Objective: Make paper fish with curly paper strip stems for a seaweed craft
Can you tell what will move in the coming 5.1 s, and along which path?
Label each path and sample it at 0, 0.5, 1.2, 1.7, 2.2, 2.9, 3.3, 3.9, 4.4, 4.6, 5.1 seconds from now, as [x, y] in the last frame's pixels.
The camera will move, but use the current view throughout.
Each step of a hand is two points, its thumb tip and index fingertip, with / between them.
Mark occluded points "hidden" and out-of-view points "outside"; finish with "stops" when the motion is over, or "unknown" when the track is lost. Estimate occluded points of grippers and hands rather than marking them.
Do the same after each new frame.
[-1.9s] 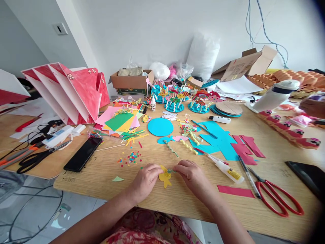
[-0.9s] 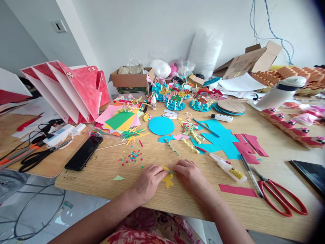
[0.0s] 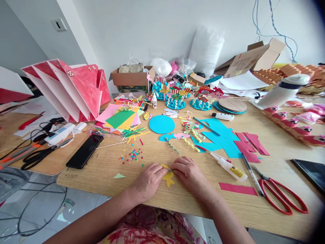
small yellow paper fish: [168, 176] [168, 176] [168, 176] [169, 176] [167, 176] [168, 176] [168, 176] [168, 176] [167, 174] [164, 171] [154, 153]
green curly stem: [171, 170] [169, 171] [169, 172] [169, 172] [169, 171] [169, 172] [169, 172] [169, 172] [169, 172] [168, 171] [159, 154]
left hand: [161, 175]/[169, 171] [160, 175]/[169, 171] [164, 178]/[170, 174] [165, 178]/[170, 174] [162, 174]/[170, 172] [166, 178]/[170, 176] [165, 178]/[170, 176] [165, 178]/[170, 176] [159, 175]/[168, 172] [151, 169]/[162, 167] [137, 159]/[149, 157]
right hand: [173, 169]/[170, 171] [173, 170]/[168, 174] [173, 169]/[171, 175] [173, 169]/[170, 175] [173, 170]/[169, 175] [174, 170]/[170, 174] [174, 170]/[170, 176] [175, 171]/[170, 175] [175, 171]/[169, 174] [175, 170]/[169, 173] [163, 156]/[159, 158]

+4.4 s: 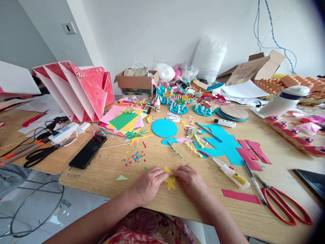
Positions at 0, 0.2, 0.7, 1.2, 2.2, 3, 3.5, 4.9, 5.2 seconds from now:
small yellow paper fish: [170, 178] [167, 175] [158, 157] [149, 143] [153, 140] stops
green curly stem: [172, 176] [171, 175] [161, 157] [154, 144] hidden hidden hidden hidden hidden
left hand: [162, 179]/[171, 175] [154, 173]/[165, 171] [141, 162]/[152, 159] [138, 151]/[145, 149] [149, 142]/[153, 144] [150, 142]/[150, 146] [150, 141]/[152, 144] [149, 138]/[153, 140] [150, 140]/[154, 142]
right hand: [177, 175]/[171, 178] [178, 174]/[171, 177] [165, 159]/[162, 161] [158, 145]/[155, 146] stops

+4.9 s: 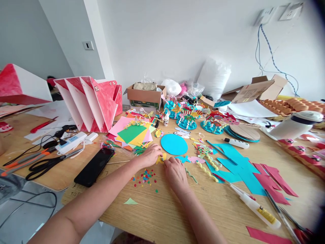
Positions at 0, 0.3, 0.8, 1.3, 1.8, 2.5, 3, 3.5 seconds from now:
left hand: [159, 154]/[163, 158] [161, 157]/[164, 160] [159, 157]/[163, 160] [156, 155]/[161, 156] [151, 151]/[155, 152] [143, 120]/[142, 118] [148, 113]/[147, 112] [151, 116]/[149, 114]
right hand: [167, 165]/[165, 166] [167, 165]/[164, 165] [167, 164]/[164, 165] [167, 164]/[163, 162] [175, 183]/[168, 181] [174, 186]/[169, 187] unknown

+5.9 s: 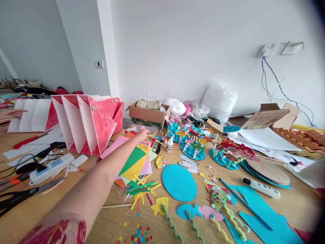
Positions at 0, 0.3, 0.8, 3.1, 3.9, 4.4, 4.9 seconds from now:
left hand: [150, 134]/[150, 132] [159, 137]/[159, 135] [160, 138]/[160, 136] outside outside outside outside
right hand: [242, 237]/[231, 222] [251, 231]/[238, 219] [239, 234]/[225, 223] outside outside outside outside

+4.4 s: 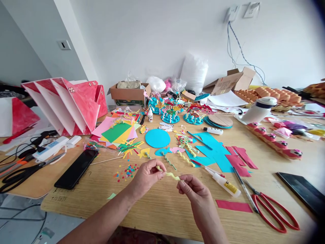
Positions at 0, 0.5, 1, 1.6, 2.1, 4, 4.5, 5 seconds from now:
pale yellow-green curly stem: [169, 174] [169, 170] [163, 174] [159, 185] [158, 186] [167, 188] [183, 192] [203, 199]
spotted yellow paper fish: [143, 129] [143, 129] [143, 129] [143, 129] [143, 129] [147, 128] [151, 159] [158, 174]
left hand: [166, 174]/[165, 174] [166, 173]/[164, 167] [163, 173]/[161, 176] [159, 187]/[160, 187] [154, 187]/[160, 192] [147, 126]/[146, 127] [145, 157]/[151, 161] [152, 171]/[160, 173]
right hand: [180, 182]/[178, 183] [179, 181]/[178, 181] [174, 185]/[176, 177] [166, 192]/[164, 195] [165, 190]/[165, 198] [171, 191]/[170, 194] [187, 195]/[184, 195] [178, 188]/[174, 178]

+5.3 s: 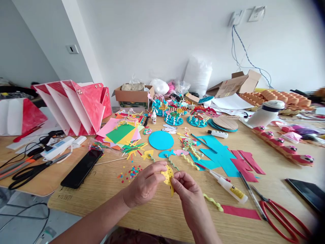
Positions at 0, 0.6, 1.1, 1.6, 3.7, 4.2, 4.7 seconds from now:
spotted yellow paper fish: [169, 178] [163, 189] [166, 200] [164, 191] [166, 189] stops
white glue bottle with yellow label: [231, 188] [231, 188] [231, 188] [231, 188] hidden hidden [216, 190]
left hand: [157, 177]/[169, 181] [162, 188]/[160, 196] [161, 201]/[164, 202] [159, 189]/[166, 189] [146, 137]/[146, 134] [148, 136]/[149, 133] [146, 135]/[150, 136]
right hand: [171, 177]/[173, 181] [167, 206]/[166, 199] [170, 191]/[172, 194] [172, 183]/[169, 188] unknown

